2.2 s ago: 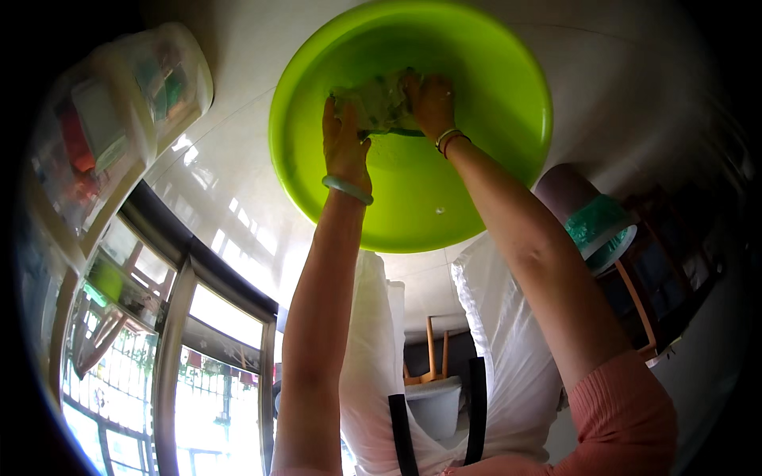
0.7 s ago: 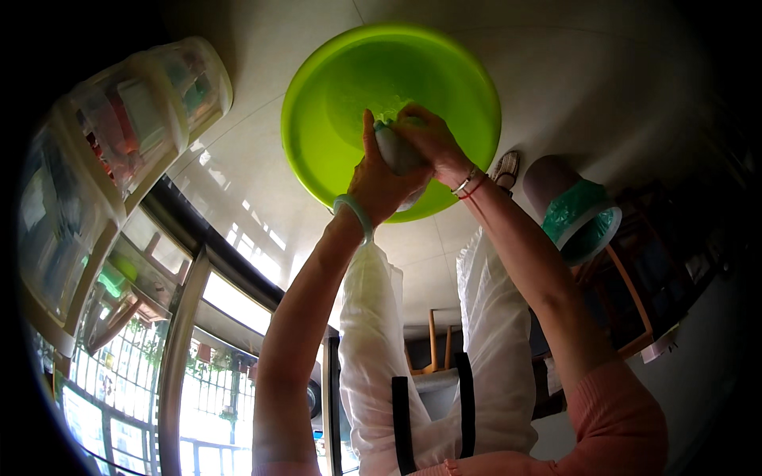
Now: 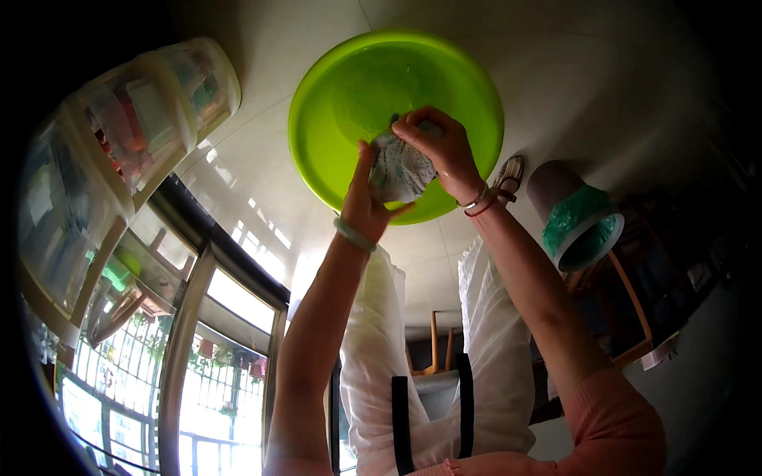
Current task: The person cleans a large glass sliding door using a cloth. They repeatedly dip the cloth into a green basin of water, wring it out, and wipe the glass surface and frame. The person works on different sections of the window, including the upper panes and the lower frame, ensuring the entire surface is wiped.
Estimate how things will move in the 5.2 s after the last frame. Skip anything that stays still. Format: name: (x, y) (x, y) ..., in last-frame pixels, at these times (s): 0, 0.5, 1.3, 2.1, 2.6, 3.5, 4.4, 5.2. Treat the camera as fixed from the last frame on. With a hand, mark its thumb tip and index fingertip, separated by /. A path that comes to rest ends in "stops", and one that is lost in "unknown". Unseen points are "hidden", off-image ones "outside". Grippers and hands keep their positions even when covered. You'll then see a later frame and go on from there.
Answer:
white cloth with green stripes: (399, 169) (403, 168) (390, 187) (399, 206) (383, 178) (399, 173) (388, 467) outside
left hand: (366, 144)/(390, 143) (426, 164)/(408, 146) (432, 251)/(457, 248) (434, 231)/(440, 226) (431, 199)/(442, 190) (368, 177)/(367, 156) (361, 386)/(324, 346) outside
right hand: (402, 133)/(404, 122) (436, 134)/(413, 135) (390, 208)/(374, 201) (356, 169)/(361, 177) (360, 135)/(360, 136) (442, 198)/(432, 135) outside unknown

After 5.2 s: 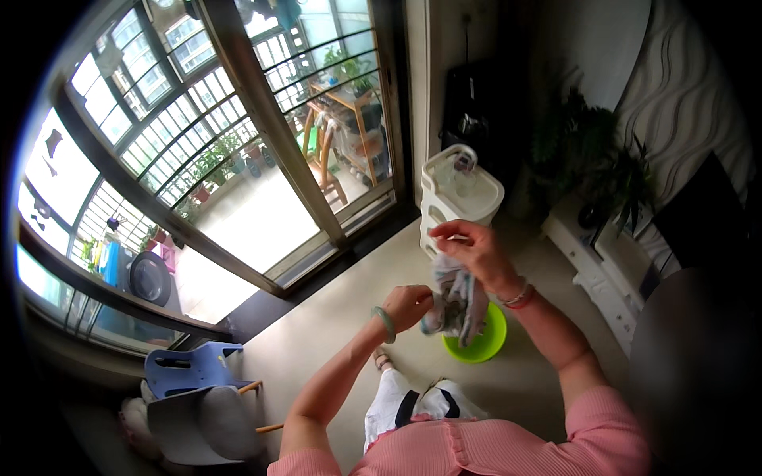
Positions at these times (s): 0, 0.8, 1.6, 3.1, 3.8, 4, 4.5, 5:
white cloth with green stripes: (456, 297) (331, 249) (299, 192) (286, 24) (276, 10) outside outside (307, 65)
left hand: (432, 305)/(430, 306) (334, 225)/(336, 203) (263, 206)/(276, 200) (288, 38)/(277, 17) (236, 32)/(246, 20) outside outside (300, 84)/(294, 79)
right hand: (439, 243)/(433, 236) (252, 127)/(263, 109) (349, 124)/(341, 124) (310, 34)/(316, 9) outside outside outside (311, 70)/(306, 54)

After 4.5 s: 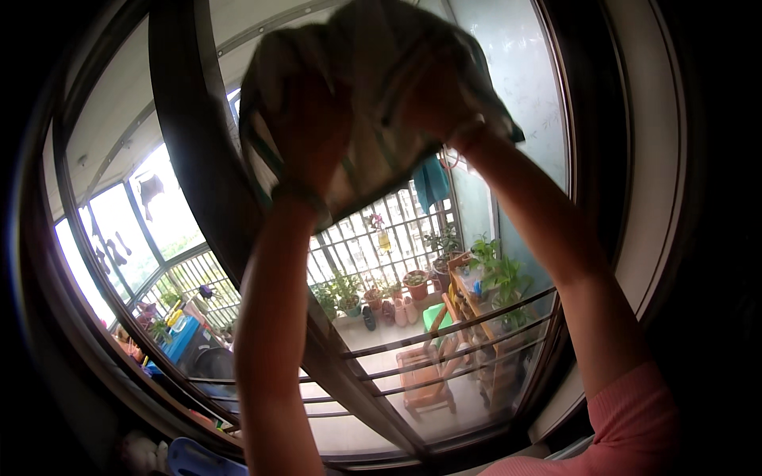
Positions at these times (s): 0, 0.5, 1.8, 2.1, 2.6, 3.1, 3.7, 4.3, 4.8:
white cloth with green stripes: (371, 101) (447, 324) (315, 51) (383, 142) (454, 342) (485, 180) (479, 93) (536, 241) (527, 350)
left hand: (344, 89)/(316, 78) (428, 354)/(421, 341) outside (335, 132)/(324, 111) (442, 349)/(433, 329) (384, 183)/(430, 181) (512, 18)/(512, 16) (531, 259)/(520, 244) (528, 352)/(529, 330)
right hand: (389, 83)/(388, 59) (450, 335)/(448, 305) outside (396, 148)/(398, 127) (463, 348)/(468, 326) (485, 201)/(491, 157) (493, 52)/(500, 26) (553, 219)/(557, 203) (528, 346)/(539, 336)

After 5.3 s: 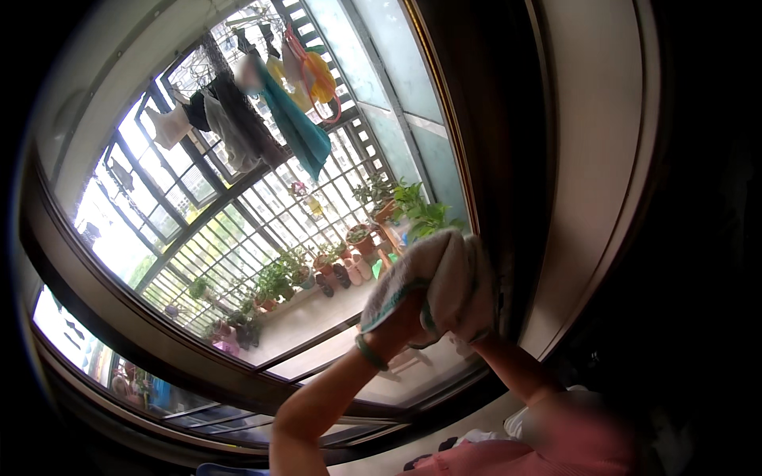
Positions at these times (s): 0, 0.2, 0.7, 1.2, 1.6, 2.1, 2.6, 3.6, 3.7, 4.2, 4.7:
white cloth with green stripes: (438, 283) (407, 200) (405, 193) (402, 186) (451, 316) (357, 253) (235, 242) (384, 362) (394, 369) (290, 315) (294, 337)
left hand: (453, 310)/(447, 267) (403, 238)/(385, 183) unknown
right hand: (439, 284)/(463, 242) (389, 213)/(426, 147) (318, 65)/(337, 8) (369, 161)/(391, 101) (458, 303)/(471, 280) (340, 253)/(337, 206) (178, 207)/(163, 183) (402, 362)/(395, 356) (417, 365)/(411, 359) (314, 320)/(307, 311) (215, 310)/(201, 303)

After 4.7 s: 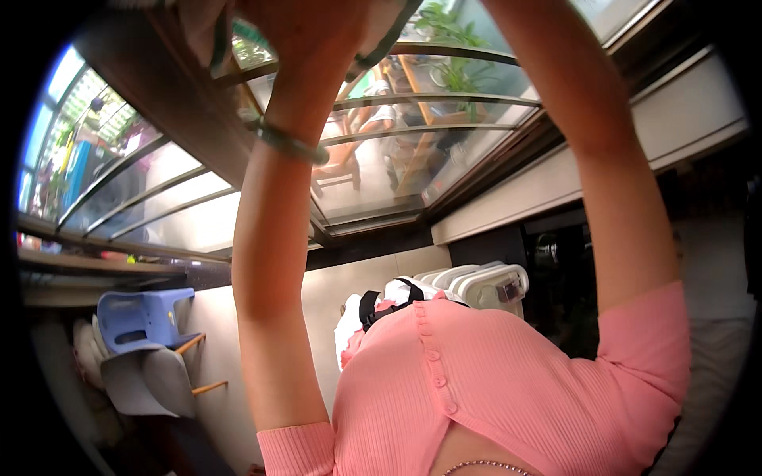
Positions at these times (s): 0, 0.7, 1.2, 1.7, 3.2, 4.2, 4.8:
white cloth with green stripes: (375, 24) (375, 178) (221, 10) hidden (531, 10) (450, 123) (421, 171)
left hand: outside (379, 197)/(370, 186) outside unknown
right hand: outside (376, 190)/(369, 187) outside unknown

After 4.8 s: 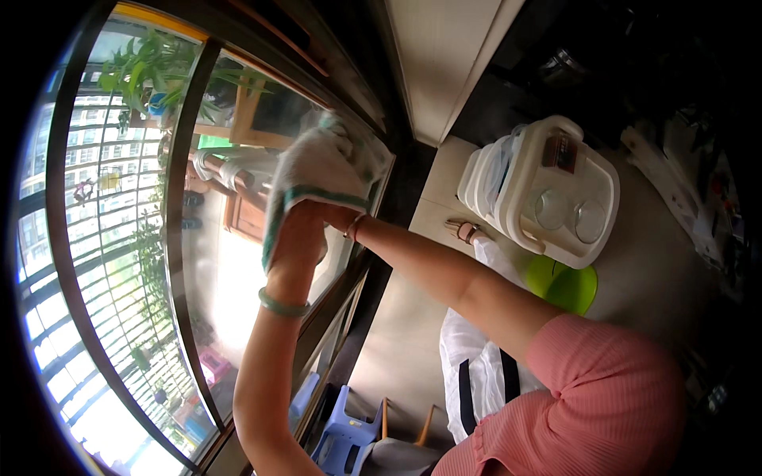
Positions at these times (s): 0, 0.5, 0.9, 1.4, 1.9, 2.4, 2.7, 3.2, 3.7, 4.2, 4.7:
white cloth with green stripes: (319, 173) (343, 176) (263, 145) hidden hidden (271, 80) (335, 98) (378, 130) (385, 153) (355, 169) (333, 190)
left hand: (312, 210)/(316, 195) (335, 206)/(338, 190) (230, 211)/(235, 195) unknown
right hand: (296, 190)/(297, 159) (340, 177)/(320, 171) (243, 178)/(232, 171) unknown

